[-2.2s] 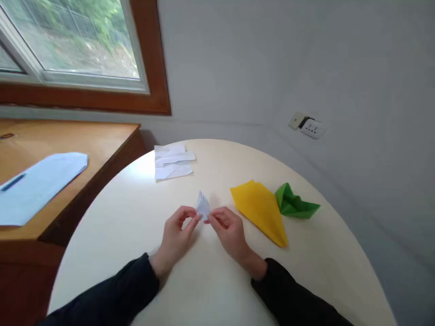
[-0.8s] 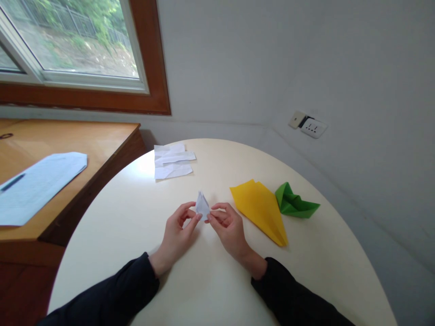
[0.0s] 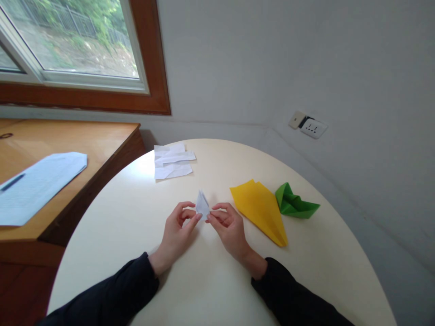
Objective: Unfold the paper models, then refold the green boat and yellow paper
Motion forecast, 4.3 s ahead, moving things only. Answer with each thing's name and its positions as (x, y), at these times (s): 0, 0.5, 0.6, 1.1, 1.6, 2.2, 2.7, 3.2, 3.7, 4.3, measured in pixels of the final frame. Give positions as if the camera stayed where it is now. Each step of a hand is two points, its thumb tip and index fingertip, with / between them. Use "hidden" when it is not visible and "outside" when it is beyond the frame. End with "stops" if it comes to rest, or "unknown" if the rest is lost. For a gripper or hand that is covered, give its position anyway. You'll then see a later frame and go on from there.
left hand: (201, 214)/(195, 207) (199, 213)/(195, 213) (199, 214)/(195, 214) (200, 213)/(196, 214) (198, 214)/(196, 216) (199, 215)/(196, 218) (200, 215)/(202, 216) (200, 215)/(202, 217) (199, 214)/(203, 217) (204, 214)/(205, 214)
right hand: (207, 216)/(213, 211) (206, 217)/(210, 213) (206, 218)/(209, 213) (207, 220)/(203, 218) (205, 221)/(202, 220) (204, 219)/(202, 217) stops

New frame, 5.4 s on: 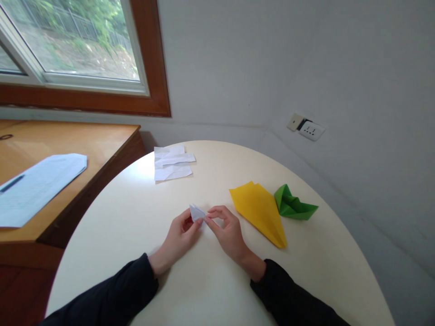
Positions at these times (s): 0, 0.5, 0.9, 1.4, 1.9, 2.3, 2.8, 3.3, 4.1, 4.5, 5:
left hand: (205, 217)/(205, 219) (207, 222)/(208, 218) (204, 221)/(205, 217) (204, 218)/(199, 224) (204, 217)/(196, 224) (204, 216)/(195, 209) (204, 216)/(194, 203) (203, 215)/(192, 198) (196, 208)/(198, 206) (203, 216)/(201, 206) (200, 217)/(203, 213)
right hand: (205, 218)/(209, 213) (203, 219)/(200, 215) (202, 222)/(199, 215) (204, 221)/(202, 210) (205, 218)/(207, 209) (204, 219)/(208, 209) (204, 219)/(204, 210) (204, 220)/(201, 207) (203, 221)/(202, 207) (203, 220)/(204, 207) (206, 219)/(208, 214)

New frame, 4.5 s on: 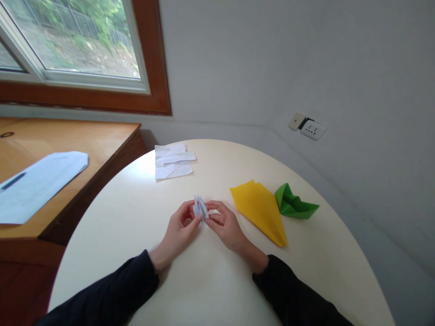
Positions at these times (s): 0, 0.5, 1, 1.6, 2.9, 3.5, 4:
white origami crane: (200, 208) (204, 210) (207, 216) (205, 213) (202, 215) (201, 217) (203, 221)
left hand: (204, 214)/(201, 204) (200, 215)/(204, 211) (196, 219)/(208, 216) (195, 217)/(203, 210) (203, 215)/(203, 217) (204, 213)/(203, 219) (208, 217)/(205, 227)
right hand: (204, 218)/(204, 205) (206, 217)/(209, 212) (208, 218)/(210, 221) (209, 216)/(210, 222) (210, 215)/(206, 214) (207, 218)/(205, 218) (209, 220)/(203, 205)

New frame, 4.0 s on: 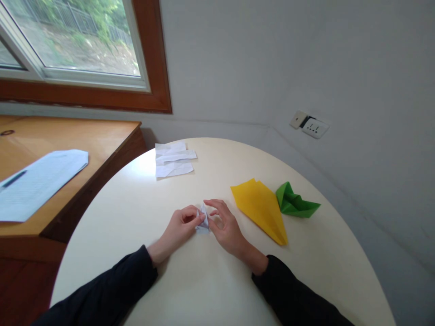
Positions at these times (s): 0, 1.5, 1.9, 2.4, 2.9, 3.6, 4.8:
left hand: (209, 215)/(205, 225) (210, 217)/(210, 222) (209, 217)/(208, 225) (207, 215)/(204, 219) (206, 214)/(202, 220) (200, 211)/(202, 218) (196, 206)/(195, 204)
right hand: (209, 218)/(204, 203) (210, 215)/(208, 215) (209, 215)/(207, 216) (208, 216)/(204, 217) (208, 216)/(205, 216) (204, 229)/(196, 225) (204, 213)/(205, 223)

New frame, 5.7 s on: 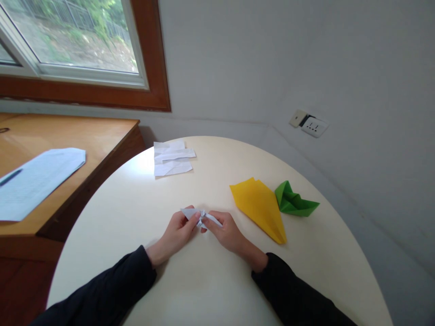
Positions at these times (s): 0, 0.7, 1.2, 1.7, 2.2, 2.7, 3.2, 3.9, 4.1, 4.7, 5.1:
left hand: (202, 213)/(202, 228) (198, 211)/(202, 228) (195, 206)/(192, 224) (194, 204)/(190, 222) (197, 204)/(198, 213) stops

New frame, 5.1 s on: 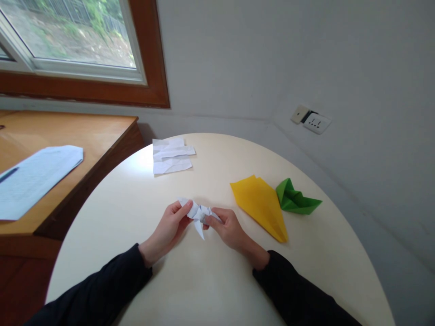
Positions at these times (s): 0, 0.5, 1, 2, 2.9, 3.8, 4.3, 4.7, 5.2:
white origami crane: (200, 215) (202, 214) (200, 215) (199, 215) (200, 214) (211, 218) (292, 207) (304, 217) (302, 221)
left hand: (195, 201)/(197, 213) (201, 207)/(199, 210) (205, 216)/(196, 212) (202, 215)/(195, 210) (176, 190)/(178, 197) (180, 194)/(169, 199) (180, 193)/(170, 196) (177, 193)/(167, 196) (175, 195)/(164, 198)
right hand: (204, 216)/(206, 229) (204, 215)/(206, 229) (202, 216)/(206, 230) (201, 216)/(205, 230) (203, 214)/(206, 229) (215, 220)/(219, 234) (298, 215)/(288, 226) (316, 221)/(307, 228) (317, 222)/(310, 234)

